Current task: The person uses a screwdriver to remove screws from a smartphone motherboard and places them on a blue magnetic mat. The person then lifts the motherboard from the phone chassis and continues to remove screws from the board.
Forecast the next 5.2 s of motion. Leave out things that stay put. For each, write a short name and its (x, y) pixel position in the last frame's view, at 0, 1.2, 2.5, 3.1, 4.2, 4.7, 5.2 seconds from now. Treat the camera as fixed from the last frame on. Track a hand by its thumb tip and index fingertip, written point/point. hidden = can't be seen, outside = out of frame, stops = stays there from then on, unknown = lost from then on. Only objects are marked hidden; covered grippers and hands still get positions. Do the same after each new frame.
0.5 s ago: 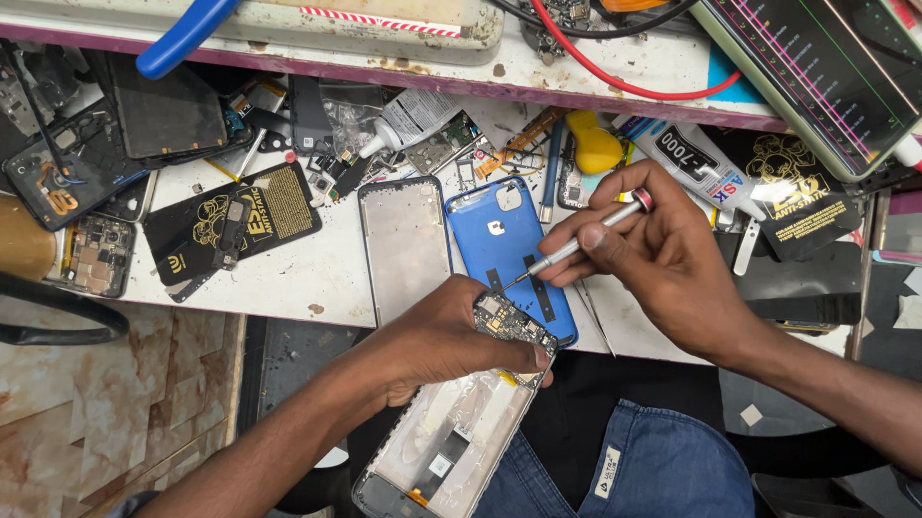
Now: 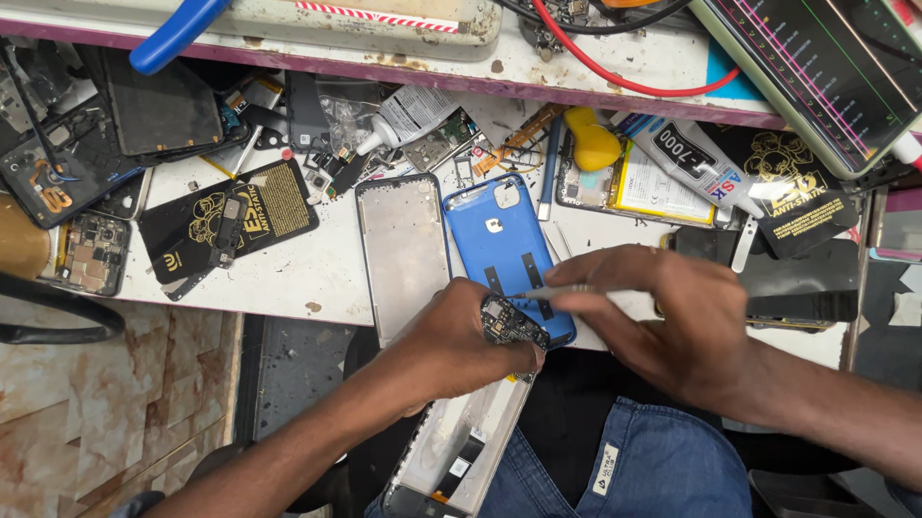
open smartphone chassis with motherboard: (467, 417) (470, 424) (417, 383) (434, 341) (509, 356) stops
silver precision screwdriver with red cap: (579, 289) (600, 287) (576, 259) (605, 223) (594, 240) (601, 229) (603, 232)
left hand: (535, 363)/(529, 349) (543, 377)/(540, 345) (486, 329)/(470, 313) (490, 262)/(491, 256) (483, 218)/(555, 252) (486, 223)/(549, 260) (490, 230)/(551, 261)
right hand: (554, 304)/(591, 270) (557, 319)/(576, 263) (550, 286)/(555, 261) (596, 228)/(612, 199) (601, 221)/(593, 207) (608, 214)/(608, 195) (611, 216)/(611, 191)

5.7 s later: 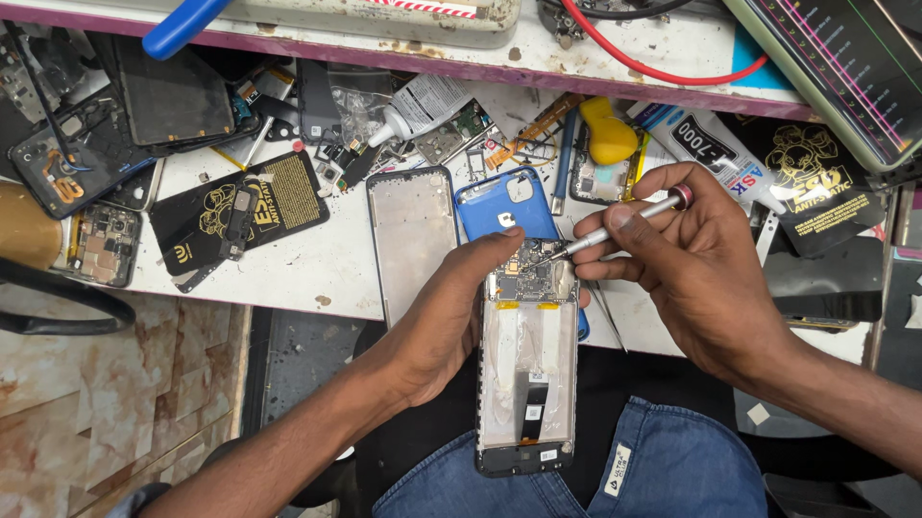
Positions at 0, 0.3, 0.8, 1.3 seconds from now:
left hand: (510, 227)/(566, 256) (512, 233)/(567, 259) (524, 276)/(547, 269) (524, 278)/(548, 267)

